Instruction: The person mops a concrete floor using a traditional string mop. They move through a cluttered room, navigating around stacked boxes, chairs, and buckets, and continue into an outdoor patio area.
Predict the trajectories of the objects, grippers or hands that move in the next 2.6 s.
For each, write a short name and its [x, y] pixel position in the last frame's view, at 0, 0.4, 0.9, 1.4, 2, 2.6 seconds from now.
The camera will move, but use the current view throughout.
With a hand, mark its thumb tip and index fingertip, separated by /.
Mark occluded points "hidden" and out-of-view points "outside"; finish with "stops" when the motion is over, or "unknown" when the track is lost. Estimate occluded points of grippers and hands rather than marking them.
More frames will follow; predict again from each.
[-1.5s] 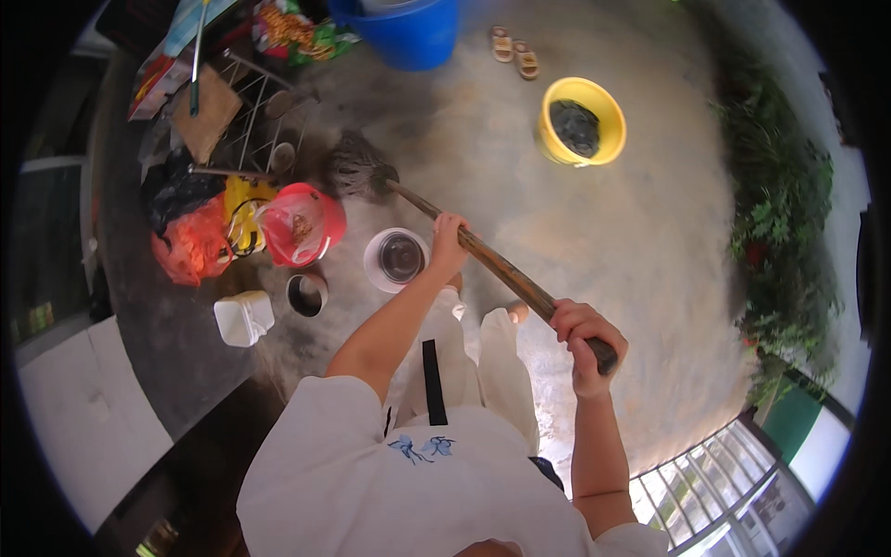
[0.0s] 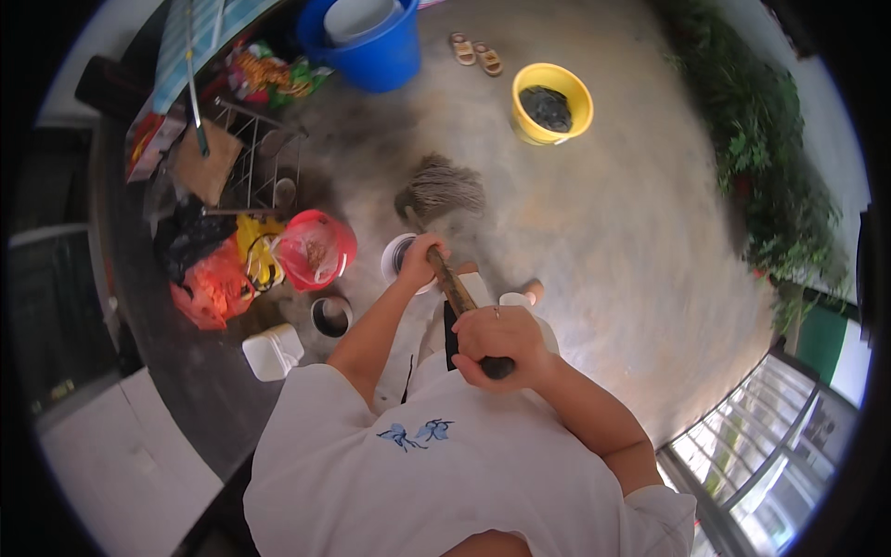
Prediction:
string mop with wooden handle: [440, 267] [410, 289] [398, 273] [428, 292] [387, 310] [430, 315]
left hand: [448, 254]/[440, 249] [427, 280]/[419, 277] [407, 247]/[396, 242] [423, 266]/[415, 262] [411, 277]/[405, 274] [455, 293]/[449, 295]
right hand: [461, 355]/[482, 358] [474, 335]/[490, 341] [401, 285]/[419, 284] [454, 320]/[466, 320] [445, 361]/[458, 357] [396, 293]/[400, 281]

